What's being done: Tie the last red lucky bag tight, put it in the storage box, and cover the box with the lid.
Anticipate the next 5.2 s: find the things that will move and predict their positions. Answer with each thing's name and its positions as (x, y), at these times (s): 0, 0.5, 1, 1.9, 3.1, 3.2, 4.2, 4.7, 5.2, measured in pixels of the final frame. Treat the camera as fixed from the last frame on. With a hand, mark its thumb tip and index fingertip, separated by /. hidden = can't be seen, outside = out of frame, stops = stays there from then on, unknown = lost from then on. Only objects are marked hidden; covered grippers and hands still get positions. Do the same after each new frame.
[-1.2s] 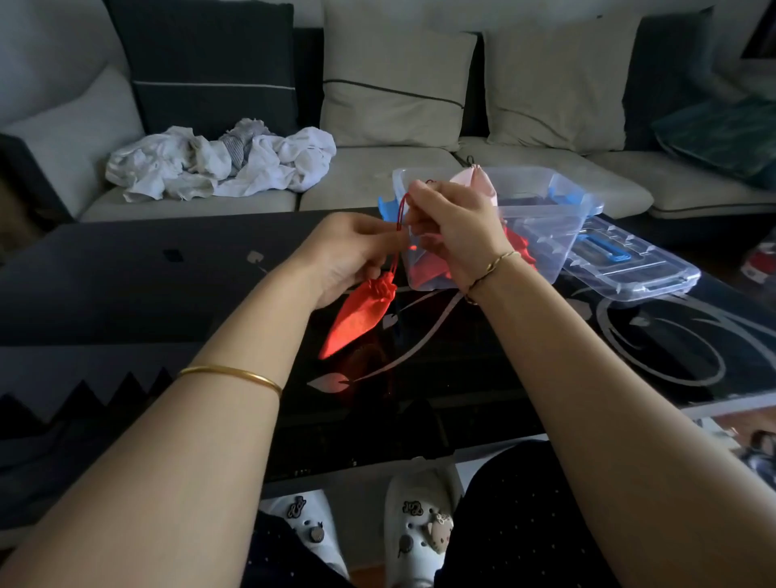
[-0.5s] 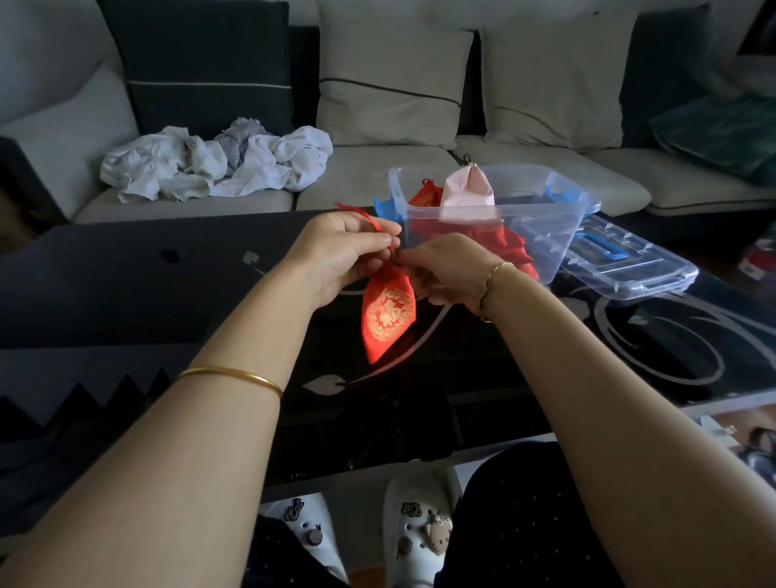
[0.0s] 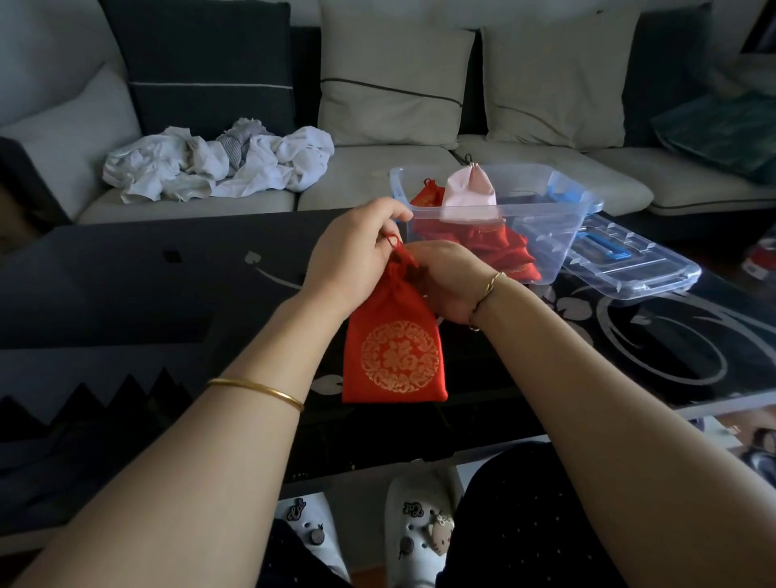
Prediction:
red lucky bag with gold emblem: (395, 339) (399, 322) (374, 294) (403, 330) (399, 326) (401, 319) (468, 206) (520, 216) hidden
clear plastic lid with blue handle: (618, 256) (618, 256) (618, 256) (618, 256) (618, 256) (618, 256) (618, 256) (618, 256) (639, 220)
pale pink drawstring pouch: (469, 195) (469, 195) (469, 195) (469, 195) (469, 195) (469, 195) (484, 188) (488, 186) (499, 216)
left hand: (388, 236)/(407, 212) (389, 225)/(398, 215) (347, 208)/(347, 229) (389, 248)/(391, 253) (409, 253)/(405, 247) (408, 254)/(403, 250) (462, 141)/(474, 142) (479, 189)/(464, 196) (499, 211)/(493, 225)
right hand: (387, 257)/(382, 266) (418, 231)/(418, 245) (434, 278)/(433, 290) (404, 261)/(404, 253) (410, 250)/(407, 266) (408, 252)/(407, 262) (500, 194)/(510, 169) (530, 187)/(521, 191) (596, 250)/(592, 252)

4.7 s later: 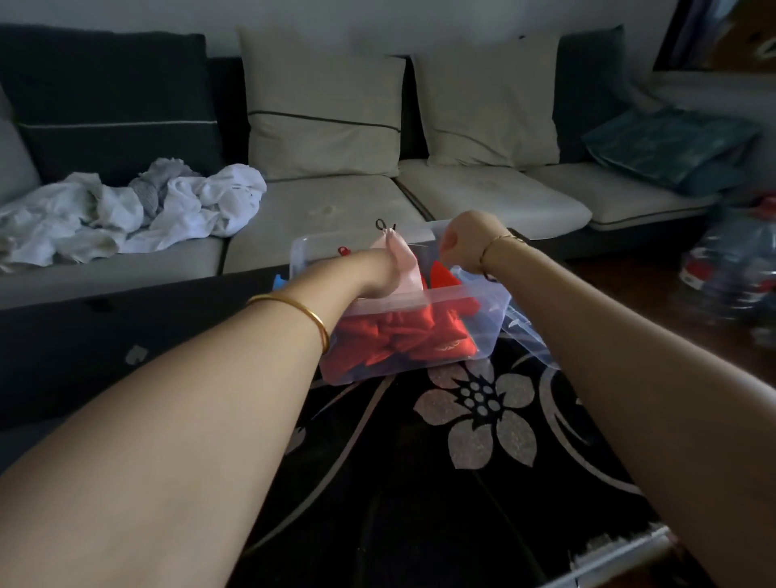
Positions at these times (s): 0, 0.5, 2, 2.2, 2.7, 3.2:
clear plastic lid with blue handle: (524, 330) (572, 297) (393, 264) (395, 266) stops
pale pink drawstring pouch: (399, 267) (409, 310) (399, 297) stops
left hand: (393, 264)/(382, 267) (417, 291)/(411, 311) (290, 245)/(280, 245) (293, 284)/(288, 266) (297, 285)/(288, 264) (293, 288)/(266, 269)
right hand: (452, 254)/(445, 256) (533, 316)/(530, 315) (493, 268)/(458, 265) (496, 257)/(469, 254) (517, 250)/(497, 230) (520, 259)/(548, 221)

